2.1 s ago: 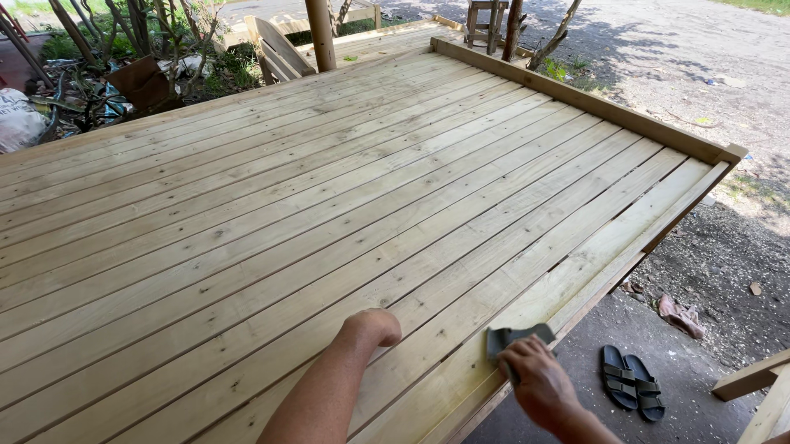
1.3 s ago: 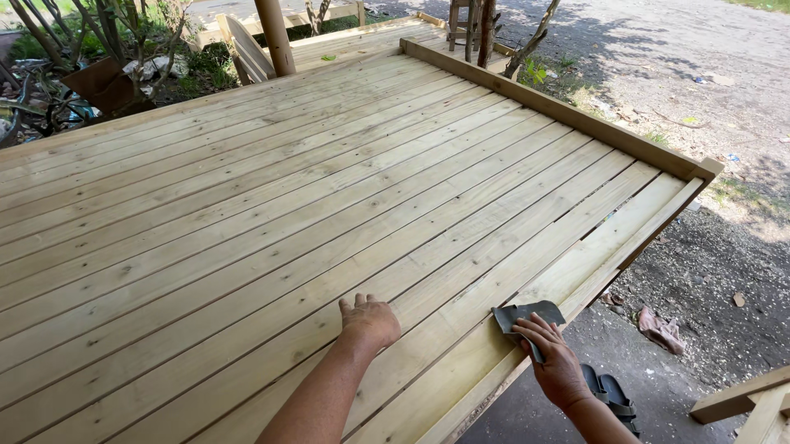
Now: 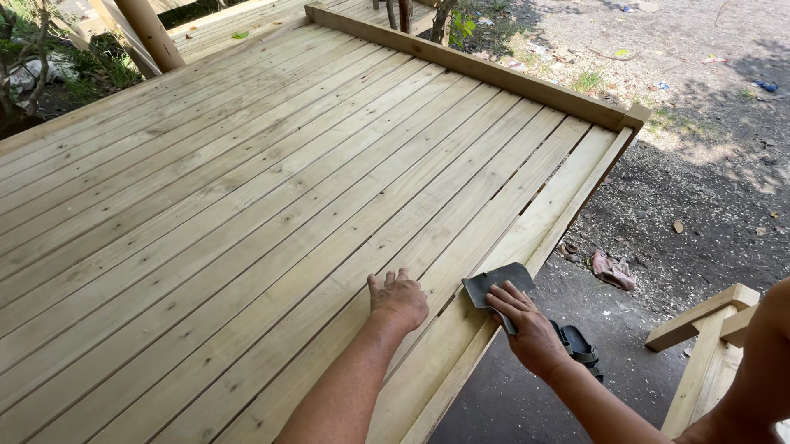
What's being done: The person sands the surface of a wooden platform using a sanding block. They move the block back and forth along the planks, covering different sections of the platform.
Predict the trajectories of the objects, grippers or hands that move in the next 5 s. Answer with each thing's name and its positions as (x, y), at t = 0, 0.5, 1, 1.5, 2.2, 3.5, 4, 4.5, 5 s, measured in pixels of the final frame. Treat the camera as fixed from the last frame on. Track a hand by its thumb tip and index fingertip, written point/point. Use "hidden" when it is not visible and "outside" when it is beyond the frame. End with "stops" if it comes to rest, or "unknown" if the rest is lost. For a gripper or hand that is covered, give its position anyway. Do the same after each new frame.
dark gray sandpaper sheet: (499, 289) (483, 314) (474, 320) (432, 373) (474, 322) (542, 252) (529, 259) (522, 264) (558, 186)
left hand: (422, 291)/(410, 284) (449, 286)/(439, 271) (447, 284)/(431, 259) (444, 279)/(430, 263) (442, 272)/(431, 260) (487, 219)/(475, 211) (493, 223)/(480, 216) (486, 219)/(473, 216) (484, 221)/(469, 217)
right hand: (493, 321)/(478, 301) (481, 348)/(464, 326) (478, 352)/(459, 332) (461, 412)/(427, 380) (482, 357)/(459, 332) (532, 278)/(525, 259) (536, 282)/(515, 267) (530, 283)/(509, 274) (554, 214)/(547, 204)

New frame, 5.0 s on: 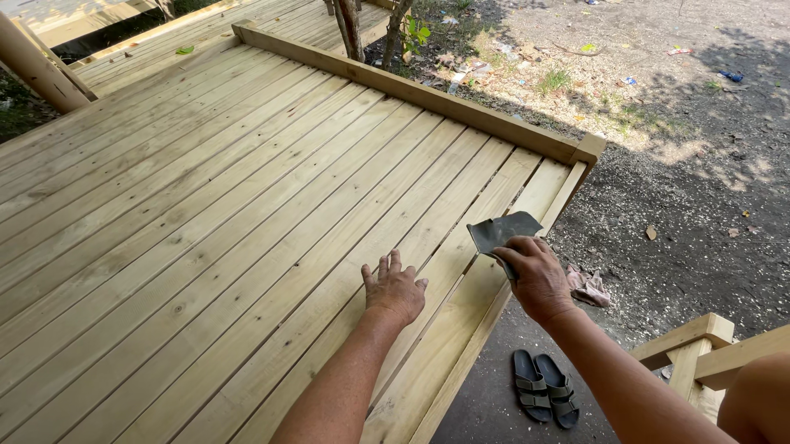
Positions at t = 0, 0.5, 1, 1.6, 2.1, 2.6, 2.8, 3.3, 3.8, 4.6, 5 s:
dark gray sandpaper sheet: (505, 236) (445, 332) (427, 365) (435, 353) (406, 397) (417, 380) (461, 311) (480, 299) (483, 296) (498, 272) (537, 219)
left hand: (423, 280)/(410, 272) (414, 276)/(403, 267) (395, 294)/(385, 284) (396, 299)/(386, 291) (391, 299)/(381, 289) (390, 301)/(379, 292) (395, 299)/(384, 290) (416, 297)/(406, 287) (412, 294)/(401, 285) (453, 236)/(440, 231) (478, 224)/(465, 217)
right hand: (502, 269)/(495, 257) (459, 353)/(455, 350) (435, 388)/(442, 385) (439, 379)/(446, 375) (414, 422)/(424, 416) (425, 410)/(430, 404) (466, 341)/(458, 327) (485, 334)/(473, 319) (487, 324)/(481, 311) (506, 297)/(498, 285) (532, 245)/(538, 225)

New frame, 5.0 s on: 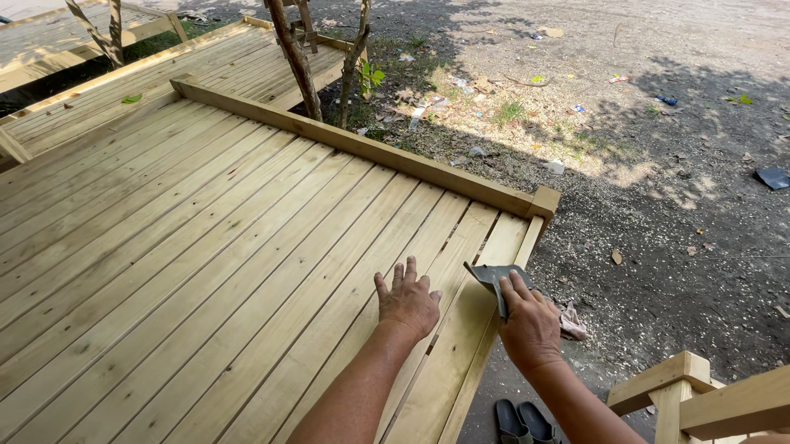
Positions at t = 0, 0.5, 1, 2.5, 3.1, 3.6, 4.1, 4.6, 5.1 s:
dark gray sandpaper sheet: (499, 280) (496, 302) (505, 292) (483, 359) (505, 302) stops
left hand: (436, 293)/(423, 282) (424, 297)/(412, 283) (425, 302)/(414, 287) (420, 343)/(409, 331) (423, 321)/(411, 307) (442, 308)/(429, 298) (448, 294)/(435, 284) (449, 284)/(436, 274) (460, 285)/(446, 275)
right hand: (496, 309)/(500, 286) (482, 330)/(476, 292) (488, 330)/(489, 291) (472, 395)/(476, 350) (495, 334)/(493, 298) (493, 335)/(492, 300) (495, 332)/(496, 297) (496, 329)/(496, 295) (494, 334)/(493, 301)

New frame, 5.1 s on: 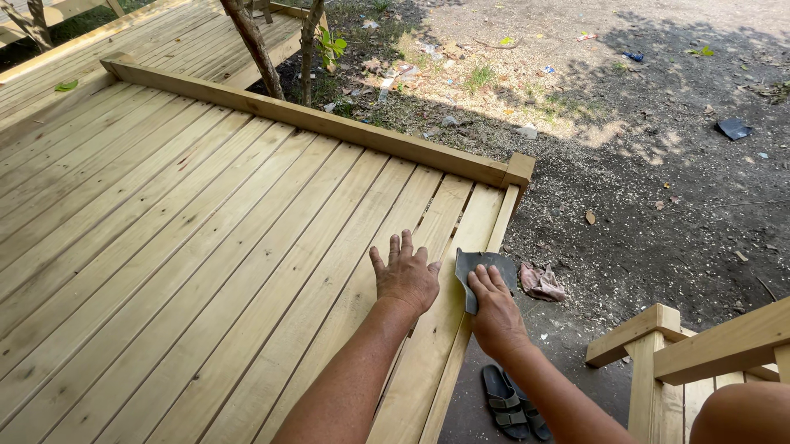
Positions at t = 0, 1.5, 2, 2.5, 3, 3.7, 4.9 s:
dark gray sandpaper sheet: (485, 274) (495, 234) (505, 215) (510, 205) (494, 255) (485, 278) (478, 302)
left hand: (435, 263)/(421, 254) (425, 246)/(410, 238) (415, 241)/(401, 235) (411, 234)/(397, 227) (419, 253)/(405, 246) (393, 306)/(381, 294) (403, 289)/(390, 280)
right hand: (474, 310)/(471, 276) (489, 263)/(483, 235) (500, 237)/(495, 212) (504, 227)/(500, 205) (489, 283)/(483, 253) (474, 308)/(471, 276) (476, 331)/(471, 295)

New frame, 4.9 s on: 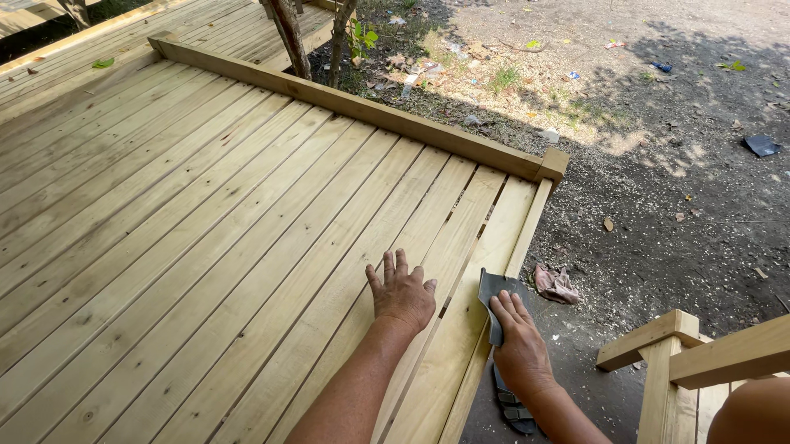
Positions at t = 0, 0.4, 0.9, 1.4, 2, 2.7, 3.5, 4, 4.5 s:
dark gray sandpaper sheet: (504, 298) (510, 280) (526, 231) (532, 205) (497, 303) (461, 299) (431, 311) (423, 301) (418, 299)
left hand: (432, 280)/(417, 271) (448, 263)/(432, 258) (448, 236)/(433, 231) (432, 233)/(415, 229) (443, 267)/(428, 260) (430, 289)/(424, 276) (457, 350)/(460, 313) (445, 325)/(455, 297) (440, 324)/(449, 295)
right hand: (499, 326)/(497, 291) (502, 309)/(501, 273) (524, 258)/(520, 230) (516, 225)/(519, 229) (473, 331)/(485, 314) (485, 281)/(475, 278) (503, 263)/(512, 243) (494, 267)/(502, 245) (496, 272)/(498, 242)

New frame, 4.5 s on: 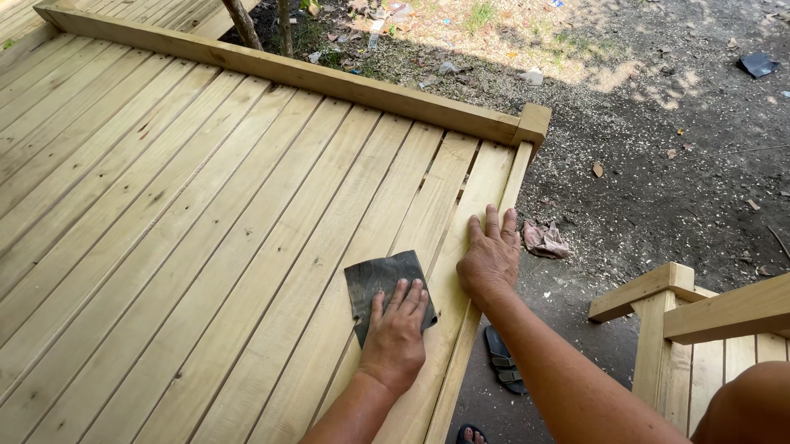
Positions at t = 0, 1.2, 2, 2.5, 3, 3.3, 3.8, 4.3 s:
dark gray sandpaper sheet: (389, 294) (404, 273) (393, 294) (397, 287) (401, 282) (402, 266) (399, 261) (379, 314)
left hand: (415, 319)/(424, 284) (432, 297)/(437, 265) (427, 318)/(429, 287) (423, 314)/(432, 278) (432, 309)/(434, 275) (431, 293)/(436, 260) (440, 287)/(435, 255) (417, 342)/(418, 308)

